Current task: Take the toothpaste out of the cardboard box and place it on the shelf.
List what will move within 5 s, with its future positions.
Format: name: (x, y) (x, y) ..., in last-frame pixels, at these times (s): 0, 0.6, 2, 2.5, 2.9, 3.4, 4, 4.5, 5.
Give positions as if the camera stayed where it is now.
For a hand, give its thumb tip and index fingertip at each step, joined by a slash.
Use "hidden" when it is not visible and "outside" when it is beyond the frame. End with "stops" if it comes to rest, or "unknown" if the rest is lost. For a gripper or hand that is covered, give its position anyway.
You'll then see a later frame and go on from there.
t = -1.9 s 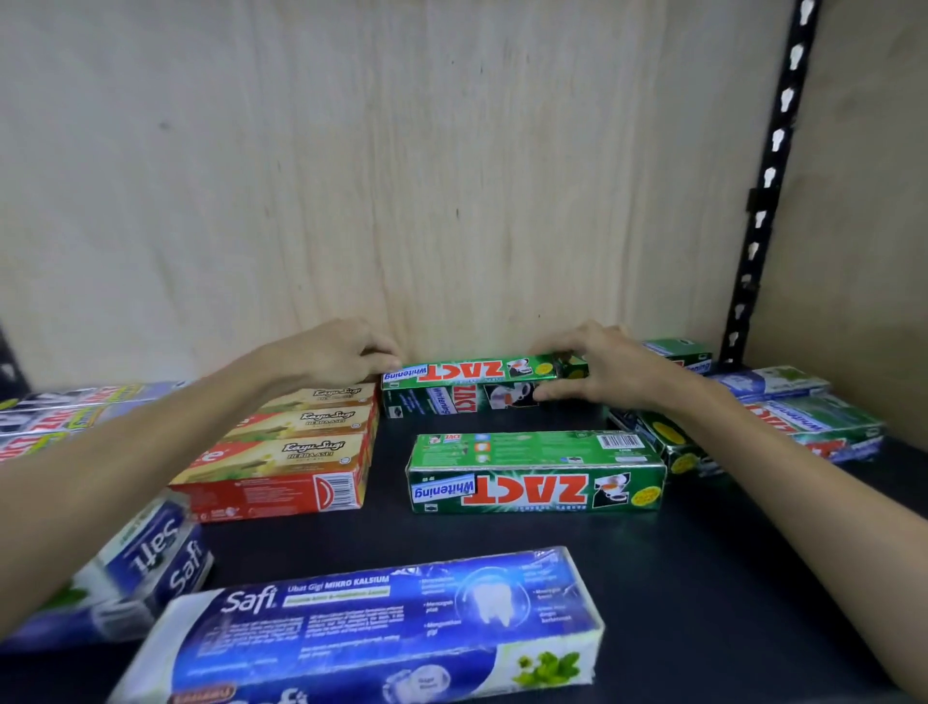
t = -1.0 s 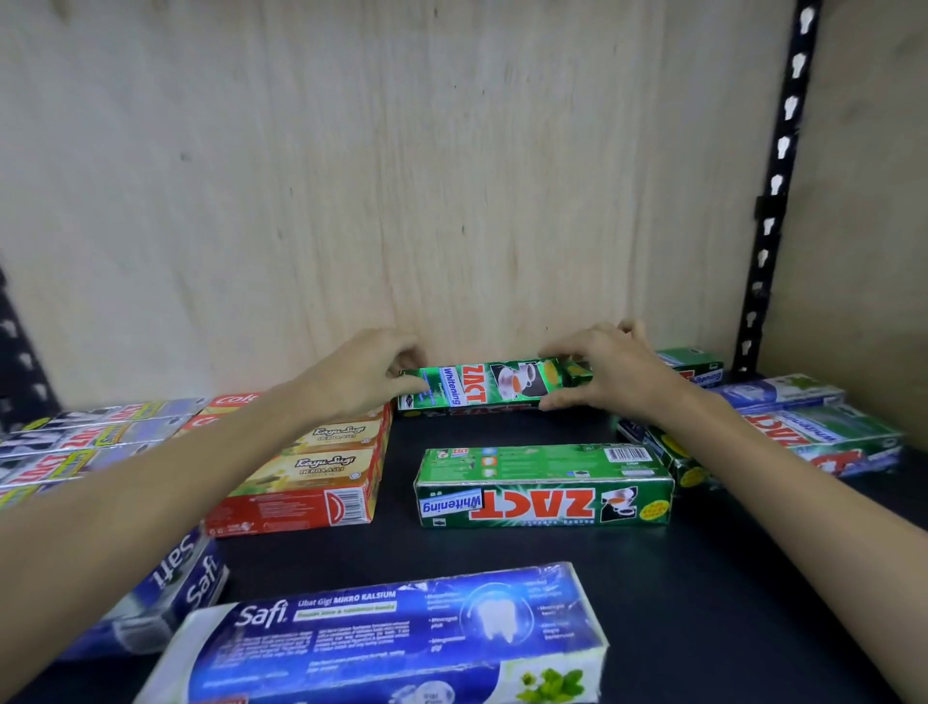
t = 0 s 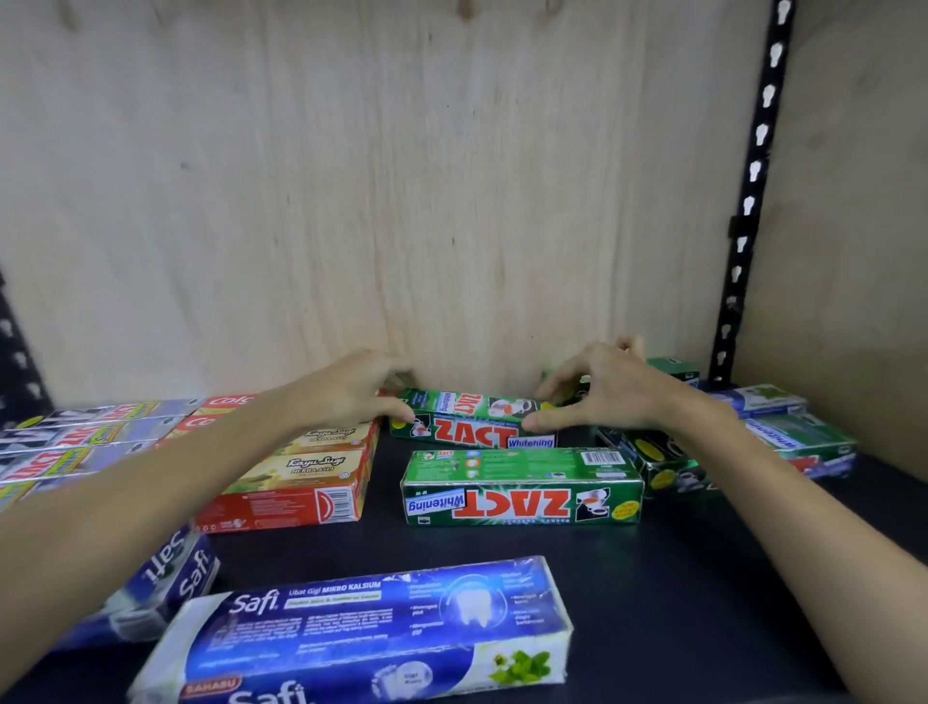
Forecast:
green Zact toothpaste box: (473, 420) (501, 427) (463, 401) (471, 418) stops
green Zact toothpaste box: (522, 486) (502, 530) (506, 527) (506, 527) (505, 495) (500, 469) (505, 465) (493, 464) (479, 431)
left hand: (414, 422)/(418, 397) (491, 408)/(497, 408) (399, 419)/(393, 382) (429, 473)/(450, 450) (432, 474)/(456, 457) (439, 476)/(444, 440) (444, 461)/(447, 417) (532, 480)/(490, 431) (435, 442)/(411, 392)
right hand: (528, 419)/(538, 401) (492, 448)/(513, 465) (522, 395)/(530, 363) (579, 474)/(569, 471) (614, 507)/(586, 474) (588, 464)/(566, 418) (580, 485)/(585, 427) (533, 517)/(505, 511) (530, 422)/(553, 398)

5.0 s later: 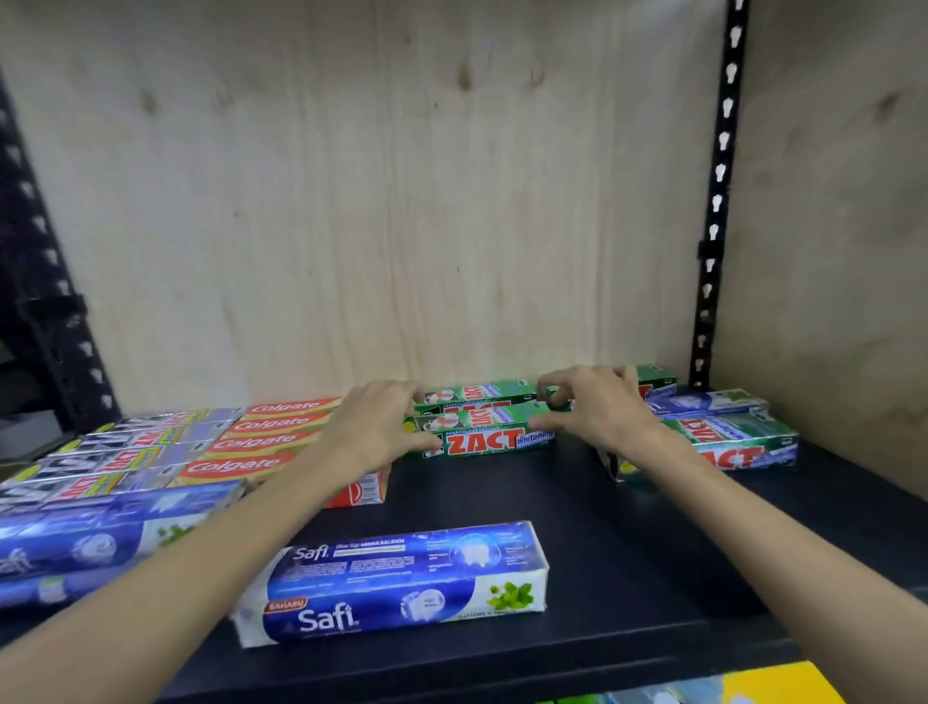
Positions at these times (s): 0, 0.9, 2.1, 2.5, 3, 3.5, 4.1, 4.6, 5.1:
green Zact toothpaste box: (483, 431) (476, 422) (471, 415) stops
green Zact toothpaste box: (645, 380) (645, 380) (603, 354) (504, 497) (481, 458) (470, 450) (472, 447) (468, 437) (468, 437)
green Zact toothpaste box: (718, 441) (718, 441) (718, 441) (718, 441) (718, 441) (718, 441) (718, 441) (696, 452) (679, 469)
left hand: (445, 439)/(425, 397) (464, 414)/(439, 381) (535, 361)/(502, 323) (460, 483)/(419, 422) (440, 462)/(414, 417) (436, 452)/(396, 416) (435, 452)/(404, 426) (584, 454)/(571, 426) (609, 485)/(594, 440)
right hand: (525, 421)/(546, 401) (525, 391)/(545, 359) (618, 359)/(659, 323) (550, 479)/(577, 446) (527, 447)/(554, 412) (521, 442)/(551, 425) (516, 445)/(552, 425) (705, 455)/(767, 409) (706, 473)/(766, 441)

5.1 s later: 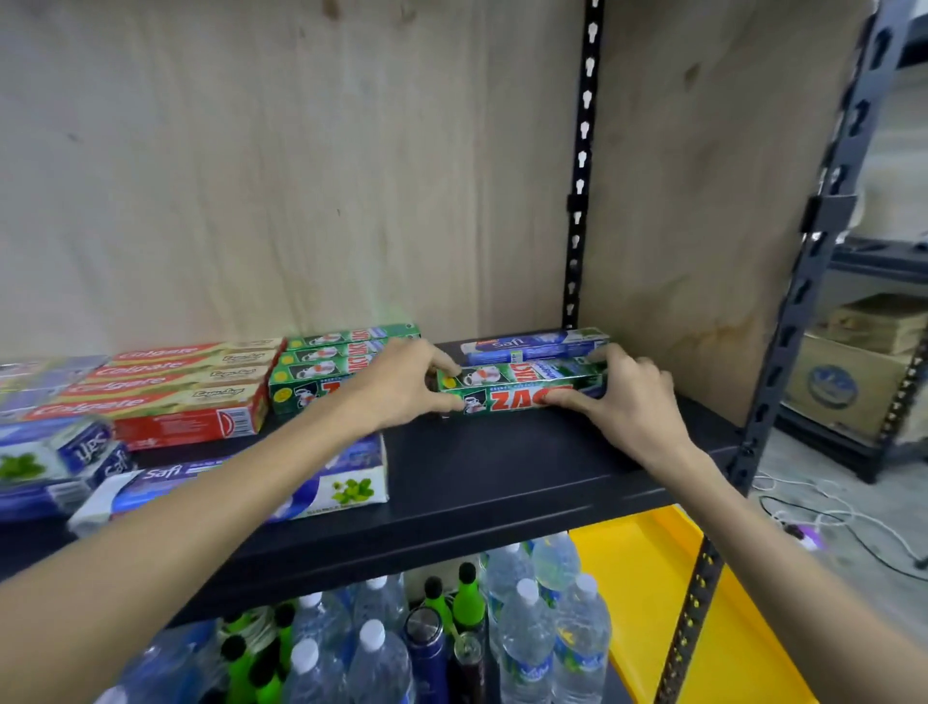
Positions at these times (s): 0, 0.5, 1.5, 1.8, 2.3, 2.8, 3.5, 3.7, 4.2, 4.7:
green Zact toothpaste box: (519, 386) (365, 399) (349, 400) stops
blue Safi toothpaste box: (534, 347) (534, 347) (534, 347) (528, 349) (522, 349) (497, 336) (491, 330) stops
left hand: (465, 404)/(459, 369) (319, 424)/(310, 381) (277, 430)/(270, 388) (304, 406)/(288, 366) (483, 349)/(461, 327) (462, 344)/(439, 327) (461, 344)/(422, 338) (457, 344)/(421, 341) (337, 353)/(340, 353) (158, 491)/(182, 471)
right hand: (543, 390)/(599, 364) (419, 405)/(459, 377) (394, 404)/(415, 377) (462, 354)/(489, 343) (549, 345)/(590, 341) (524, 340)/(550, 328) (519, 331)/(540, 315) (521, 333)/(541, 314) (455, 388)/(464, 359) (355, 499)/(337, 440)

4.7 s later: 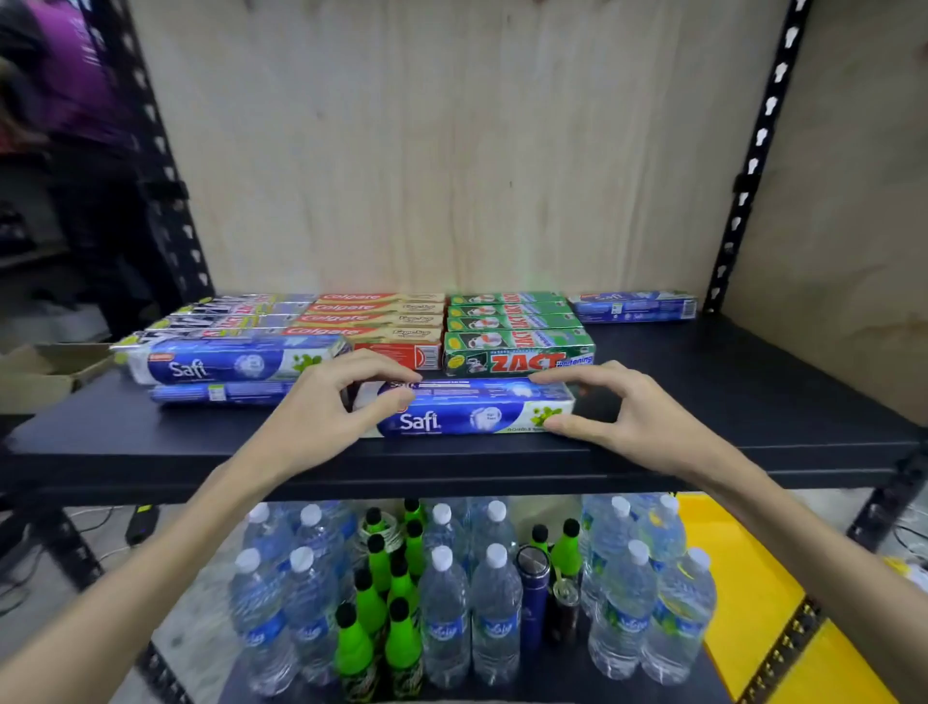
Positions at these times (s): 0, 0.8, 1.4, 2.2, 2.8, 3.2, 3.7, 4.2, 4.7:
blue Safi toothpaste box: (464, 408) (483, 397) (487, 394) (492, 399) (677, 388) (677, 348) (639, 319) stops
left hand: (408, 395)/(419, 384) (396, 364)/(408, 361) (404, 374)/(415, 367) (432, 422)/(425, 374) (622, 406)/(613, 363) (632, 350)/(623, 319) (605, 324)/(582, 300) (606, 320)/(582, 293) (641, 319)/(626, 289)
right hand: (551, 426)/(536, 378) (567, 392)/(548, 364) (577, 370)/(557, 381) (573, 417)/(561, 369) (765, 399)/(748, 355) (737, 355)/(750, 318) (688, 324)/(692, 289) (683, 326)/(709, 284) (682, 333)/(703, 288)

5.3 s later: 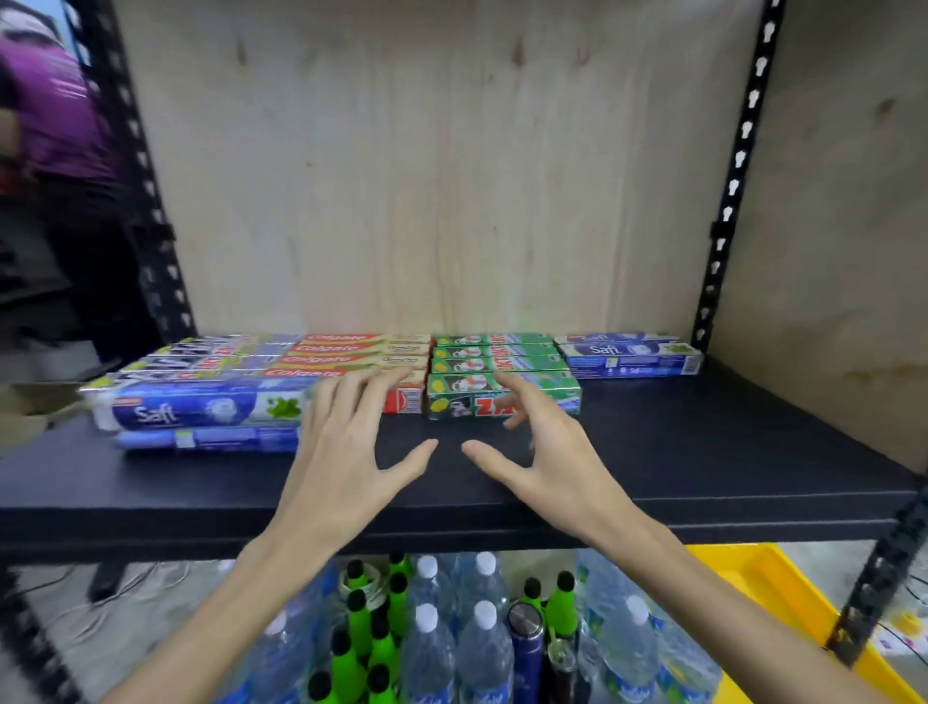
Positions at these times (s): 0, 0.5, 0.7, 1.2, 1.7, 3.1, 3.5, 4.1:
blue Safi toothpaste box: (210, 404) (210, 404) (248, 402) (401, 409) (486, 439) (551, 438) (684, 417) (641, 373)
left hand: (432, 442)/(408, 368) (216, 413)/(167, 353) (183, 409)/(142, 361) (323, 430)/(312, 371) (408, 464)/(399, 420) (476, 455)/(473, 411) (642, 425)/(622, 385) (601, 374)/(576, 337)
right hand: (469, 445)/(496, 369) (283, 430)/(319, 359) (280, 411)/(306, 359) (460, 429)/(456, 392) (574, 438)/(556, 419) (640, 451)/(629, 391) (765, 425)/(747, 390) (691, 377)/(698, 336)

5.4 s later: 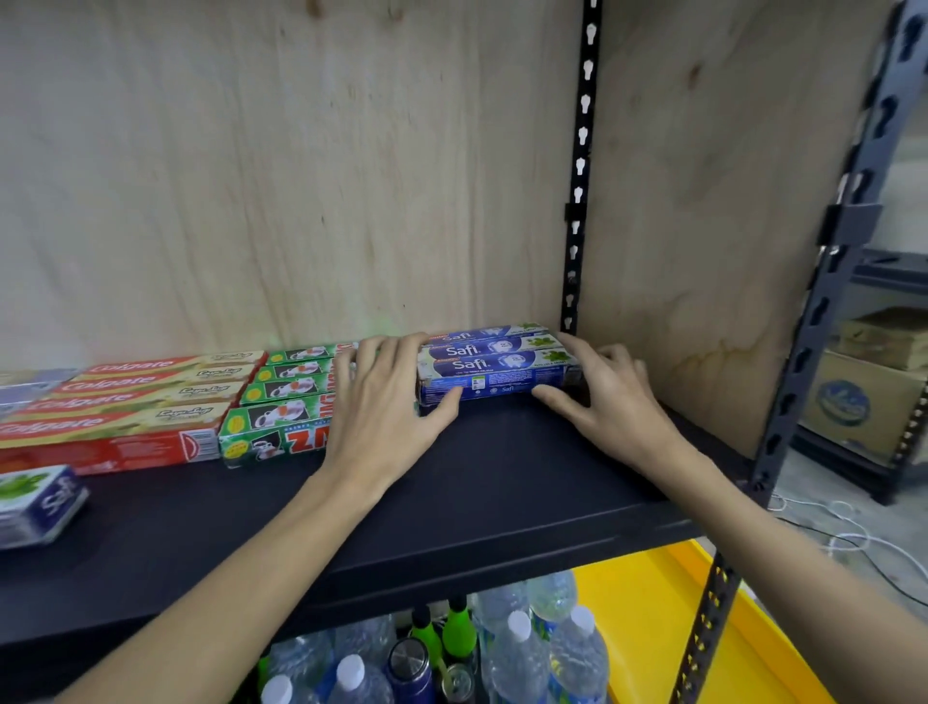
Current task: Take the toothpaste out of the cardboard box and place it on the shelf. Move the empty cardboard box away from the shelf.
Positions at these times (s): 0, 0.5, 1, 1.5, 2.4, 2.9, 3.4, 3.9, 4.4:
blue Safi toothpaste box: (32, 507) (32, 507) (68, 477) (252, 473) (519, 405) (508, 391) (509, 392) (493, 459) hidden
left hand: (458, 387)/(427, 344) (102, 498)/(50, 417) outside (16, 560)/outside (462, 422)/(435, 393) (453, 409)/(421, 368) (457, 410)/(422, 361) (420, 601)/(390, 514) outside
right hand: (539, 387)/(560, 332) (218, 519)/(257, 418) outside (250, 510)/(249, 422) (581, 410)/(596, 339) (565, 396)/(586, 332) (564, 394)/(597, 338) (436, 626)/(457, 521) outside

